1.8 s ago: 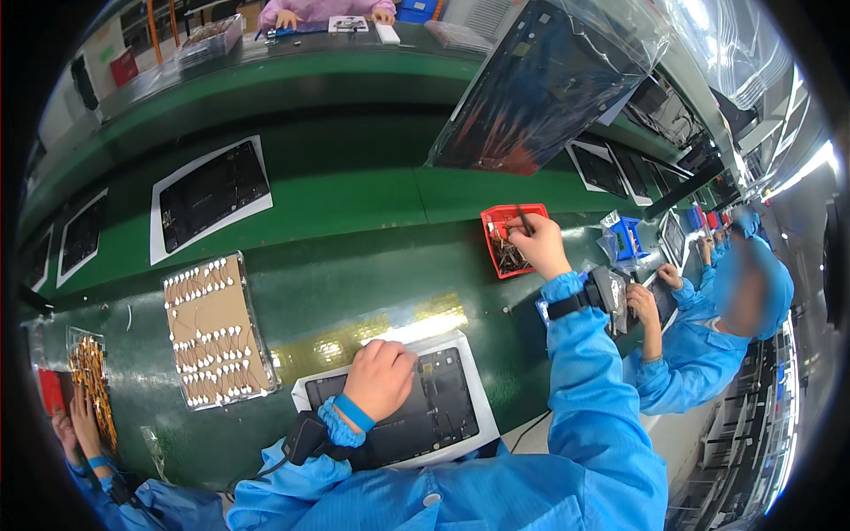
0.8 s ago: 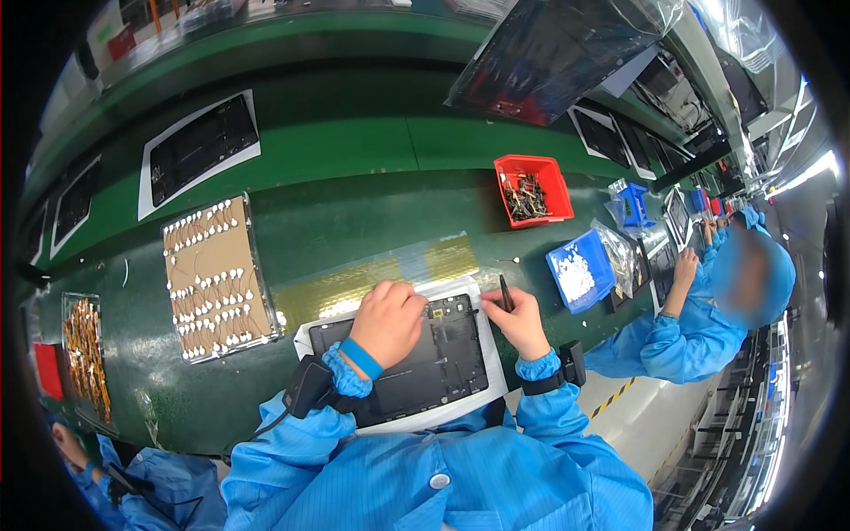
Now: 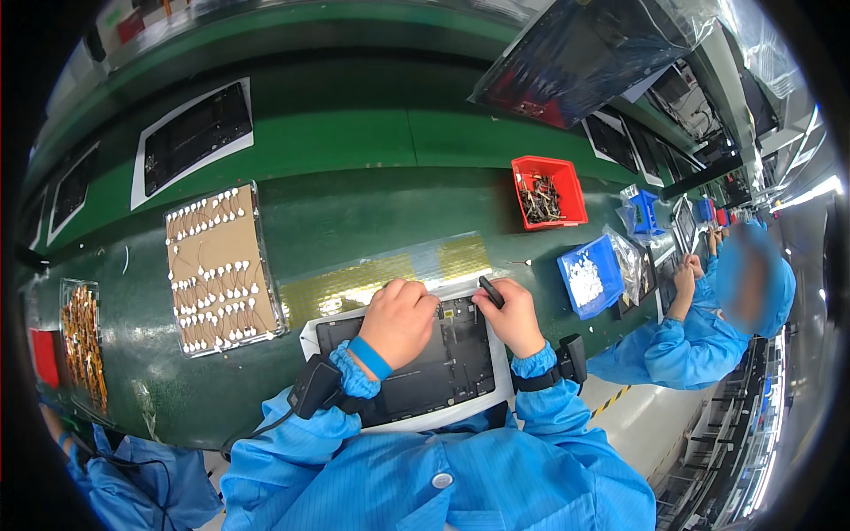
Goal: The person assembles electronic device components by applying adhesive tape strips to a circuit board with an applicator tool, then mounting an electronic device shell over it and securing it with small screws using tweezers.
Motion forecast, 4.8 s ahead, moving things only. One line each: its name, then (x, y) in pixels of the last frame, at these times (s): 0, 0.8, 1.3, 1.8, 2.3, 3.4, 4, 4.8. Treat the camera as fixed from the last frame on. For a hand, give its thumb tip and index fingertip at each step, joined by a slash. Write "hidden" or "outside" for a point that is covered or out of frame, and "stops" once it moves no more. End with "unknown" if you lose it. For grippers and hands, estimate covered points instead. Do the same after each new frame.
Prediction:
black tweezers: (491, 292) (497, 266) (472, 276) (469, 286) (470, 288) (469, 284) (485, 300) (477, 316)
left hand: (426, 319)/(434, 304) (424, 323)/(434, 306) (425, 320)/(427, 287) (421, 321)/(422, 289) (421, 322)/(422, 289) (422, 319)/(424, 286) (419, 316)/(420, 288) (403, 320)/(413, 312)
right hand: (477, 299)/(484, 294) (482, 286)/(490, 284) (444, 281)/(452, 270) (440, 289)/(449, 278) (440, 291)/(450, 280) (440, 287)/(449, 279) (454, 302)/(467, 294) (444, 319)/(454, 312)

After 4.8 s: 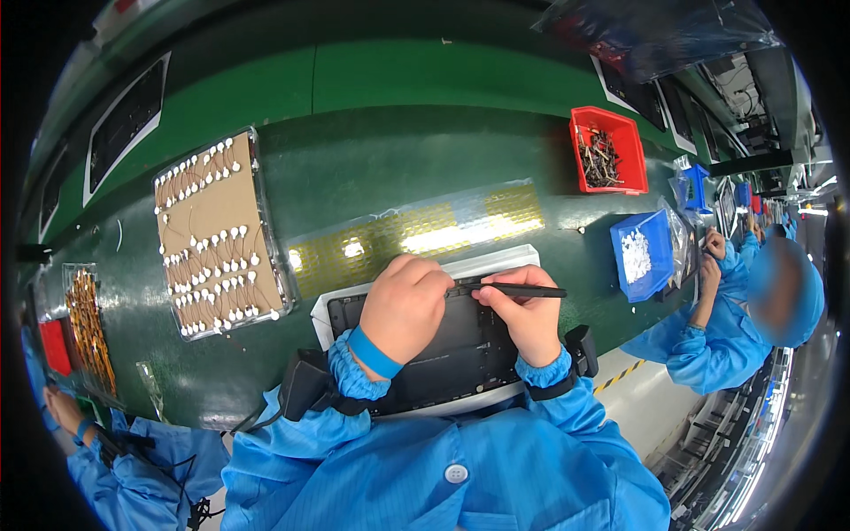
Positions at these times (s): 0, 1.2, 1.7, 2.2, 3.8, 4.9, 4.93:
black tweezers: (522, 289) (511, 295) (570, 242) (569, 247) (566, 248) hidden hidden
black tablet shell on white sheet: (428, 342) (432, 342) (459, 355) (415, 109) (289, 13) stops
black tablet shell on white sheet: (631, 90) (631, 90) (631, 90) (631, 90) (469, 38) (461, 333) (462, 330)
left hand: (436, 290)/(449, 282) (432, 292)/(423, 278) (438, 302)/(434, 295) (327, 36)/(324, 35) (392, 15)/(349, 28) (527, 271)/(514, 260) (524, 267)/(512, 255)
right hand: (483, 290)/(495, 283) (474, 294)/(488, 288) (571, 249)/(574, 232) (564, 246)/(572, 239) (560, 242)/(565, 238) (538, 339)/(538, 334) (515, 352)/(515, 346)

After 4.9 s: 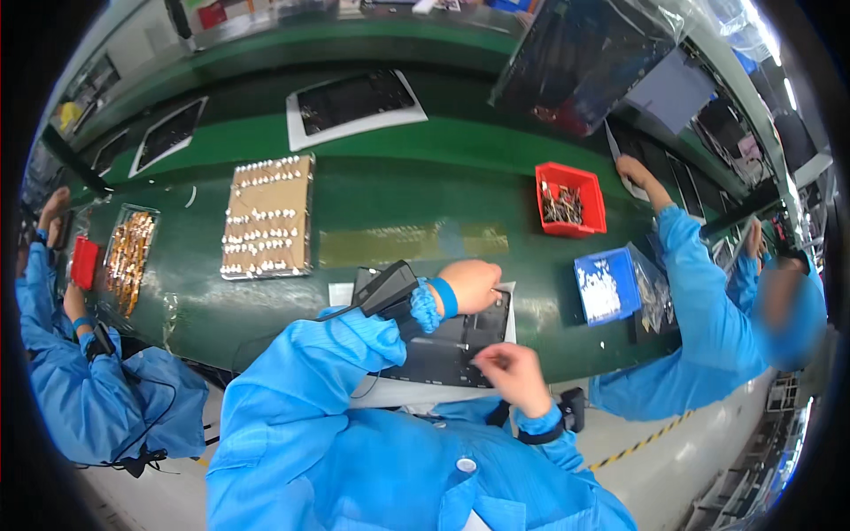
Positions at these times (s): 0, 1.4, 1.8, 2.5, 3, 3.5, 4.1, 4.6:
black tweezers: hidden (566, 193) (562, 194) (586, 234) (527, 283) (525, 280) (550, 250) (489, 272)
left hand: (496, 297)/(487, 287) (470, 303)/(474, 288) (442, 304)/(445, 297) (442, 293)/(445, 287) (442, 292)/(446, 287) (444, 294)/(446, 289) (432, 292)/(436, 275) (433, 306)/(439, 272)
right hand: (479, 362)/(480, 359) (567, 202)/(570, 200) (564, 203)/(568, 198) (554, 250)/(556, 245) (510, 298)/(514, 295) (510, 295)/(515, 295) (530, 252)/(531, 257) (461, 272)/(470, 264)

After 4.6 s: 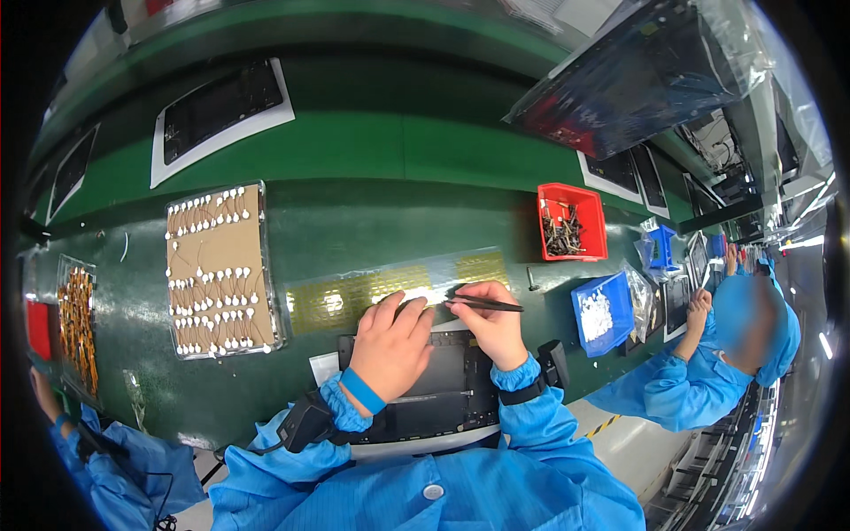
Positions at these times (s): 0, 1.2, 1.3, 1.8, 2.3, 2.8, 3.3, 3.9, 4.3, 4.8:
black tweezers: (485, 304) (508, 346) (505, 346) (503, 347) (503, 347) (504, 347) (503, 347) stops
left hand: (426, 350)/(432, 314) (429, 361)/(445, 340) (427, 360)/(445, 341) (423, 360)/(444, 340) (421, 358)/(444, 338) (420, 356)/(441, 338) (420, 355)/(442, 337) (430, 357)/(443, 338) (430, 356)/(444, 337) (413, 342)/(412, 327)
right hand: (453, 306)/(461, 295) (479, 343)/(491, 338) (475, 344)/(488, 339) (471, 345)/(485, 340) (472, 343)/(485, 339) (472, 342)/(486, 340) (471, 343)/(485, 341) (470, 342)/(483, 340) (467, 341)/(482, 340) (462, 342)/(475, 340)

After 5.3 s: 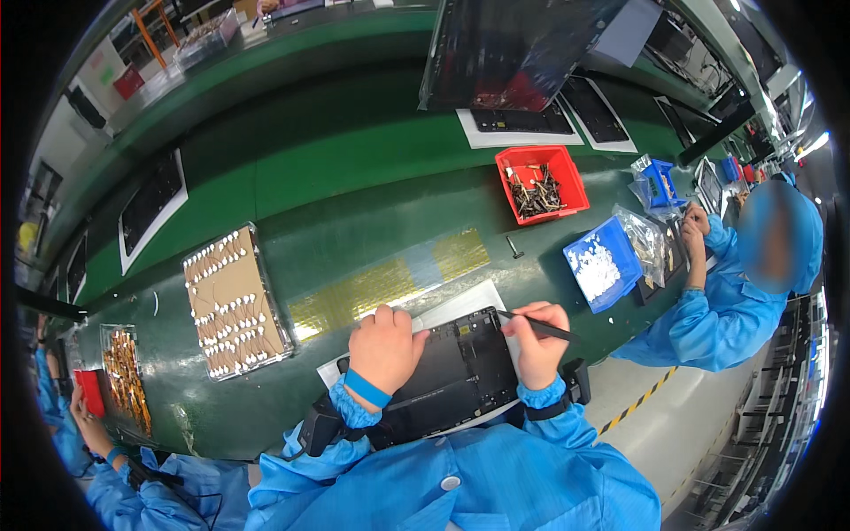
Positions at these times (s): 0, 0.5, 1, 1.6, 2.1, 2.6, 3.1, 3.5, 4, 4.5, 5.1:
black tweezers: (537, 325) (566, 324) (551, 325) (500, 271) (507, 262) (514, 255) (604, 301) (517, 308) (495, 295) (506, 290) (529, 303)
black tablet shell on white sheet: (433, 378) (432, 371) (313, 134) (277, 145) stops
black tablet shell on white sheet: (521, 117) (521, 117) (521, 117) (507, 112) (422, 127) (343, 88) (435, 426) (424, 387) (414, 383) (418, 378) (421, 380)
left hand: (419, 337)/(400, 329) (419, 339)/(402, 337) (287, 93)/(288, 92) (435, 151)/(435, 150) (331, 131)/(331, 134) (255, 79)/(244, 78) (470, 311)/(476, 296) (455, 325)/(458, 305) (419, 360)/(431, 340) (272, 347)/(240, 339) (250, 337)/(245, 338)
right hand: (515, 319)/(531, 317) (548, 315)/(561, 315) (532, 318)/(548, 315) (506, 275)/(508, 260) (514, 270)/(521, 257) (520, 262)/(522, 257) (573, 292)/(572, 286) (493, 318)/(495, 313) (481, 311)/(485, 308) (490, 309)/(498, 305) (503, 313)/(510, 312)

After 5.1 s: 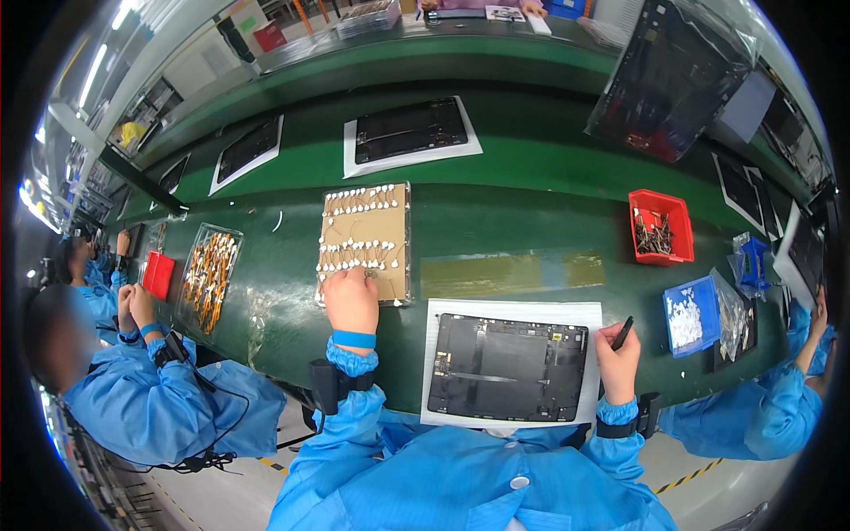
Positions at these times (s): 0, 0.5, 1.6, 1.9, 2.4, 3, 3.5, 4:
black tweezers: (622, 333) (659, 357) (648, 375) (648, 377) (652, 357) (667, 354) (679, 351) (615, 400)
bunch of small white-tipped wired components: (351, 269) (352, 255) (623, 306) stops
left hand: (366, 281)/(360, 280) (342, 262)/(338, 257) (620, 305)/(620, 296) (612, 300)/(618, 288) (626, 300)/(626, 296) (625, 328)/(625, 324) (630, 341)/(627, 345) (569, 368)/(568, 367)
right hand: (597, 335)/(603, 337) (636, 345)/(641, 349) (633, 353)/(638, 357) (632, 355)/(637, 357) (642, 333)/(649, 330) (640, 339)/(645, 331) (672, 353)/(683, 329) (582, 395)/(585, 389)

